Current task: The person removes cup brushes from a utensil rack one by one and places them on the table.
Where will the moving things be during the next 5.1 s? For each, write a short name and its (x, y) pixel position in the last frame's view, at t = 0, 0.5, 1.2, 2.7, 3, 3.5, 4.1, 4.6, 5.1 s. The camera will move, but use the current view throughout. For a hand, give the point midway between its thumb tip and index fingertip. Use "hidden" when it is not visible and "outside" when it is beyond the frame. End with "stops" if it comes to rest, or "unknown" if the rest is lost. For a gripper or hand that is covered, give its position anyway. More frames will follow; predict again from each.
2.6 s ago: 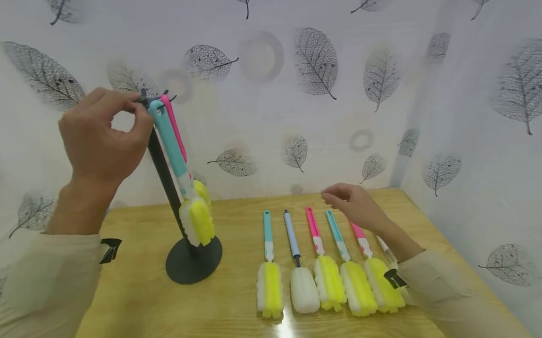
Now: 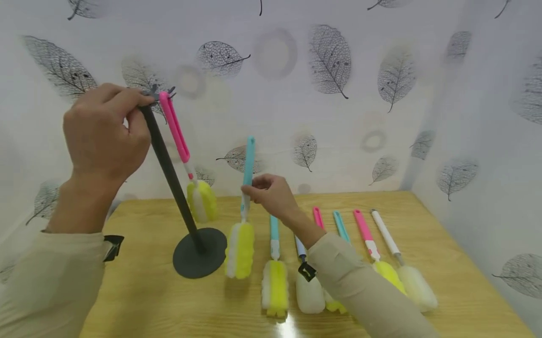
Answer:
teal-handled cup brush with yellow and white sponge: (245, 211) (246, 245) (249, 260) stops
pink-handled cup brush with yellow and white sponge: (186, 163) (186, 163) (186, 163) (185, 165) (193, 165) (272, 144) (412, 160) (432, 218) (423, 246)
left hand: (137, 98) (145, 100) stops
right hand: (245, 188) (245, 227) (249, 244) (182, 162) (187, 160) (264, 137) (411, 150) (424, 203) (415, 228)

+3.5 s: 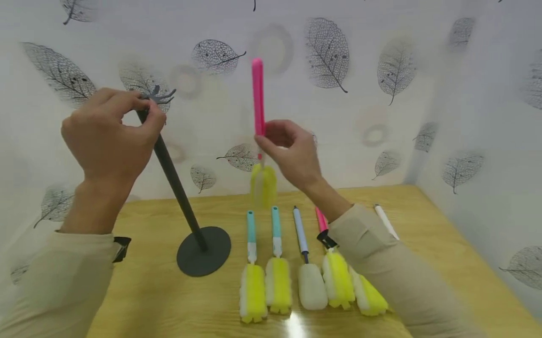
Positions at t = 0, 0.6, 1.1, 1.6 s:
pink-handled cup brush with yellow and white sponge: (260, 141) (412, 154) (435, 213) (427, 242)
right hand: (260, 134) (412, 143) (428, 198) (419, 224)

